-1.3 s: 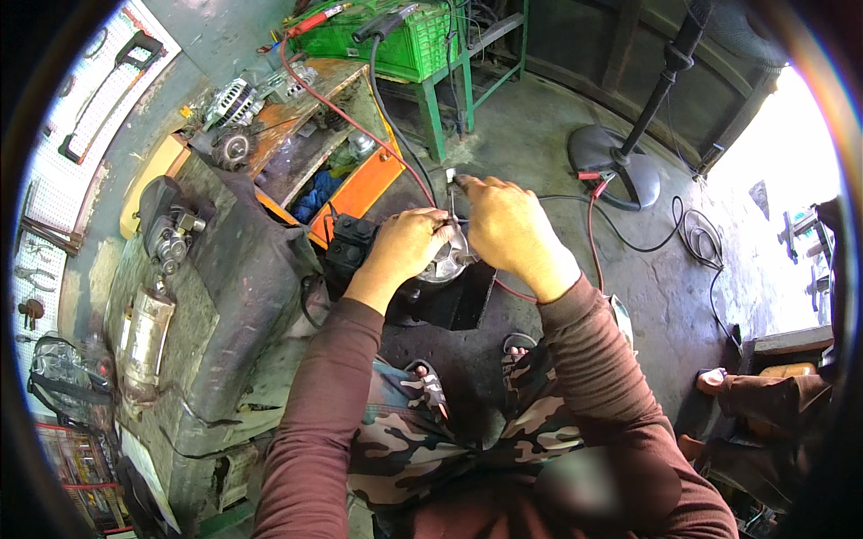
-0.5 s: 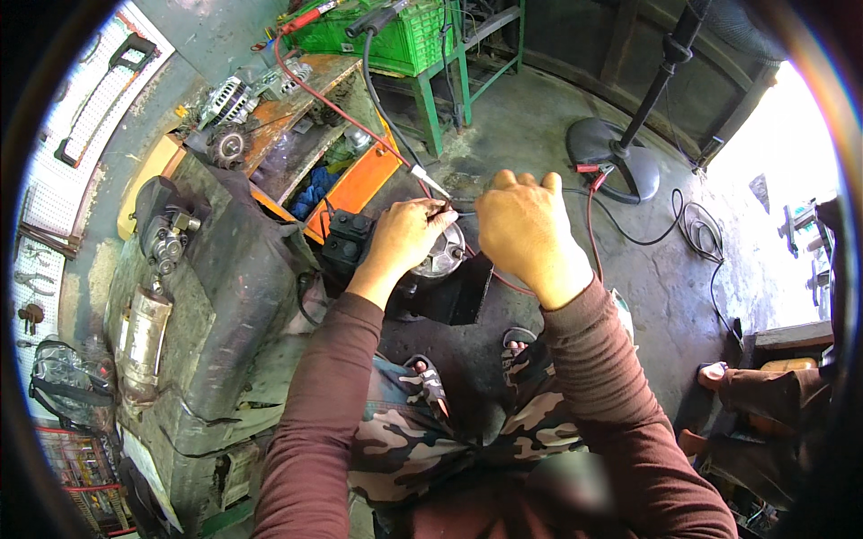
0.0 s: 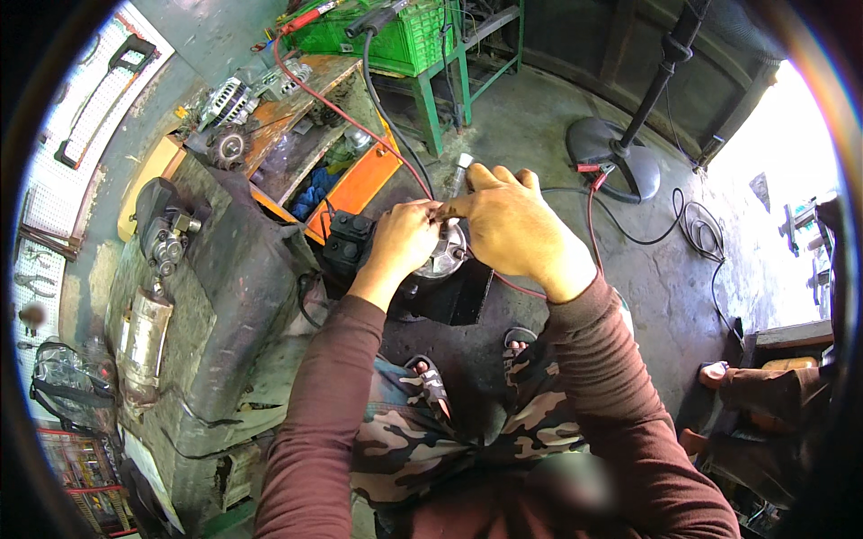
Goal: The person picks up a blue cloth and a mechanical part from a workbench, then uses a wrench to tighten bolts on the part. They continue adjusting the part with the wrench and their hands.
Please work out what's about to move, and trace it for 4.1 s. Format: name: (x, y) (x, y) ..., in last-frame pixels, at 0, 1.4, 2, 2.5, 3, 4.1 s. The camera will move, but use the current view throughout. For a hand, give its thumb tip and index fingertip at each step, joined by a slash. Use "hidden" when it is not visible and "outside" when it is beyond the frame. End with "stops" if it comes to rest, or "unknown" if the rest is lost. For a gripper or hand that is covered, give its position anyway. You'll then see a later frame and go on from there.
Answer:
metal multi-way socket wrench: (453, 197) (440, 198) (477, 194) (499, 186) (492, 183) (499, 189)
left hand: (451, 220)/(442, 214) (447, 223)/(440, 216) (435, 232)/(433, 217) (441, 224)/(426, 215) (436, 218)/(425, 206) (444, 223)/(432, 213)
right hand: (472, 234)/(451, 217) (444, 203)/(454, 195) (484, 196)/(471, 186) (506, 201)/(498, 189) stops

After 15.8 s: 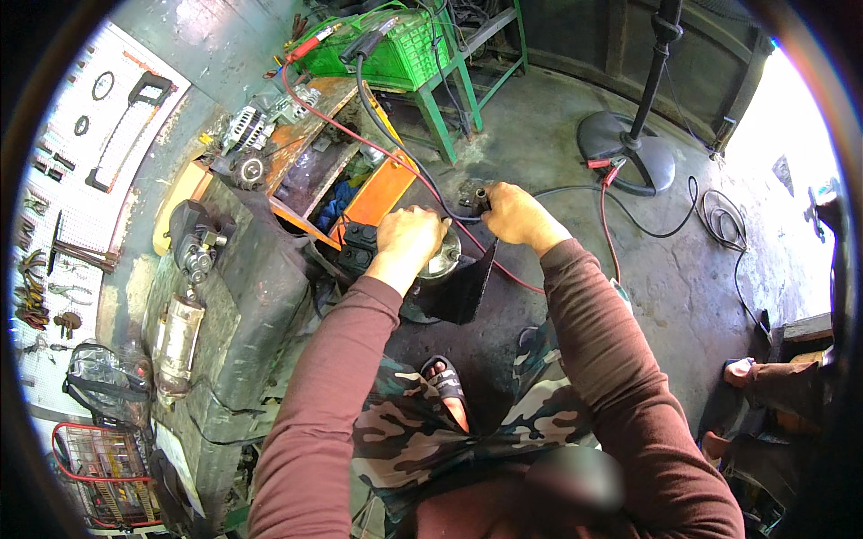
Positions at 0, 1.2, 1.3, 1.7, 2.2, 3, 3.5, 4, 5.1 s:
metal multi-way socket wrench: (480, 201) (479, 205) (479, 205) (481, 200) (482, 201) (502, 199) (469, 211) (444, 226) (432, 233)
left hand: (446, 224)/(426, 215) (444, 231)/(424, 226) (442, 231)/(422, 227) (443, 225)/(425, 215) (442, 225)/(425, 219) (375, 207)/(361, 196) (250, 250)/(235, 241) (437, 285)/(419, 225) (437, 281)/(419, 225)
right hand: (485, 215)/(485, 201) (485, 219)/(484, 205) (485, 219)/(484, 205) (486, 216)/(487, 204) (485, 216)/(489, 203) (503, 214)/(502, 200) (460, 211)/(476, 206) (439, 232)/(456, 221) (428, 243)/(442, 232)

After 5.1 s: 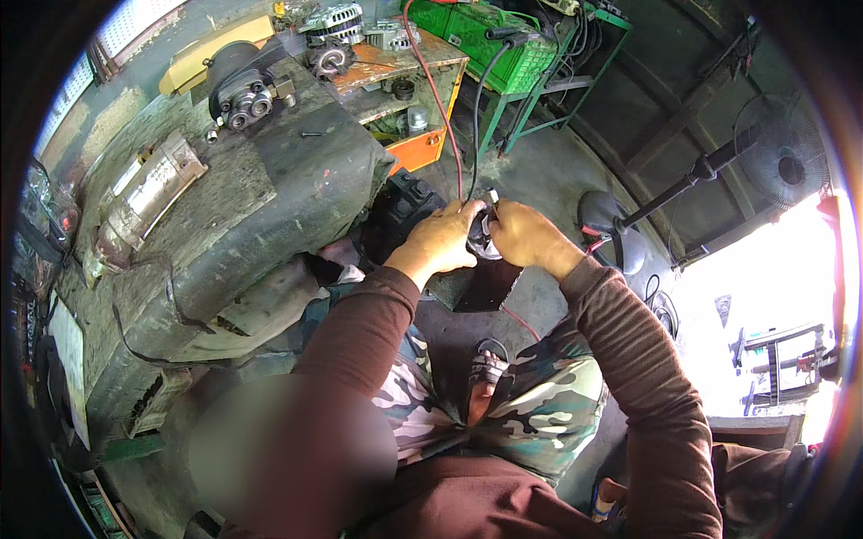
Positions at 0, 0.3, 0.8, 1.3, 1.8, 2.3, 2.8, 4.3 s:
metal multi-way socket wrench: (495, 220) (494, 226) (491, 228) (484, 221) (489, 230) (487, 241) (481, 245) (518, 227)
left hand: (467, 263)/(474, 206) (469, 260)/(476, 204) (470, 261)/(473, 202) (481, 250)/(487, 216) (506, 247)/(495, 220) (503, 250)/(491, 227) (498, 252)/(487, 231) (498, 236)/(488, 207)
right hand: (492, 226)/(499, 223) (489, 234)/(498, 229) (494, 240)/(500, 221) (476, 230)/(492, 210) (449, 233)/(474, 217) (452, 249)/(470, 223) (453, 256)/(471, 236) (532, 214)/(527, 217)

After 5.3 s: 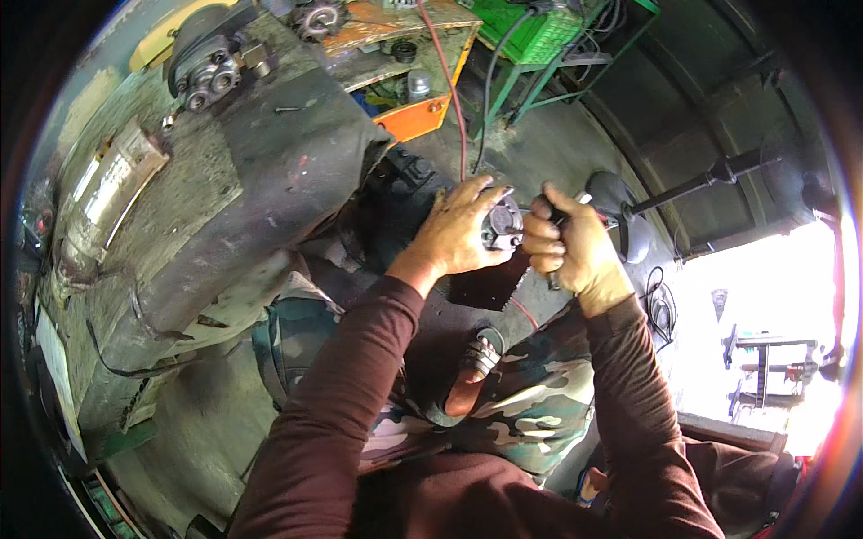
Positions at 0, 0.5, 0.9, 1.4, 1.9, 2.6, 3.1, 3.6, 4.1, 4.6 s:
metal multi-way socket wrench: (556, 229) (532, 227) (534, 237) (522, 207) (492, 192) (512, 210) (527, 225) (516, 225) stops
left hand: (503, 251)/(503, 189) (471, 249)/(489, 205) (458, 231)/(476, 197) (479, 235)/(487, 210) (475, 235)/(481, 212) (496, 227)/(502, 207) (506, 236)/(505, 222) stops
right hand: (548, 183)/(548, 212) (524, 190)/(526, 211) (536, 196)/(533, 214) (509, 176)/(509, 195) (483, 176)/(510, 178) (482, 228)/(491, 209) (553, 226)/(539, 217) (526, 275)/(524, 259) (537, 264)/(511, 252) (552, 260)/(534, 254)

